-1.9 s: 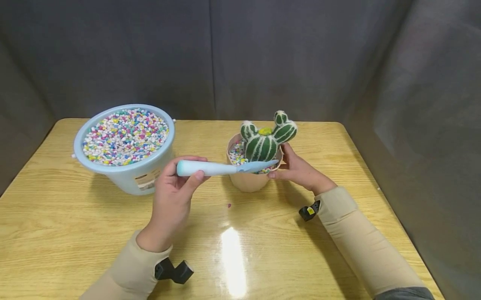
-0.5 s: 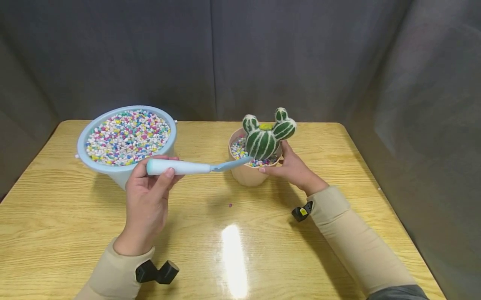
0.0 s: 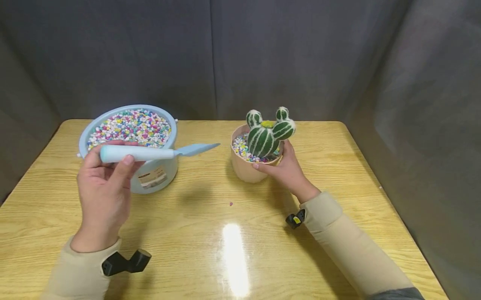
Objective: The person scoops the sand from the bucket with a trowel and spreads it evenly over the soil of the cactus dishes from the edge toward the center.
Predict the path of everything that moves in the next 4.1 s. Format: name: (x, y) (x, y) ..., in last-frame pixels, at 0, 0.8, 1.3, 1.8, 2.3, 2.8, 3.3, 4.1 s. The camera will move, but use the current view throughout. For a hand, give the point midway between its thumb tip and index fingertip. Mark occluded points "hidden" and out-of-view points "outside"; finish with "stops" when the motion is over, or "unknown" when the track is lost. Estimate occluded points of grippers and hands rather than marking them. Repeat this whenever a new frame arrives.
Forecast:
light blue plastic trowel: (162, 153) (65, 136) (64, 133) (53, 119) (82, 115) (90, 133) (92, 136) (91, 138)
left hand: (135, 149) (39, 117) (29, 117) (19, 93) (55, 88) (58, 116) (74, 123) (74, 127)
right hand: (264, 147) (273, 150) stops

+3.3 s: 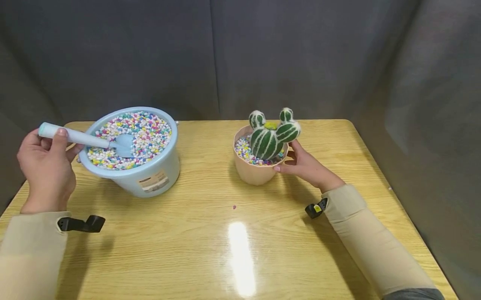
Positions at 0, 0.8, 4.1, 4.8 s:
light blue plastic trowel: (92, 140) (91, 142) (89, 138) (138, 139)
left hand: (73, 127) (73, 131) (64, 135) (106, 131)

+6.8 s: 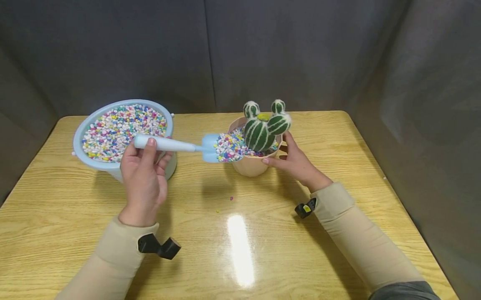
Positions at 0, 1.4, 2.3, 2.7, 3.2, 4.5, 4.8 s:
light blue plastic trowel: (187, 147) (198, 150) (206, 152) stops
left hand: (160, 136) (171, 138) (181, 140) stops

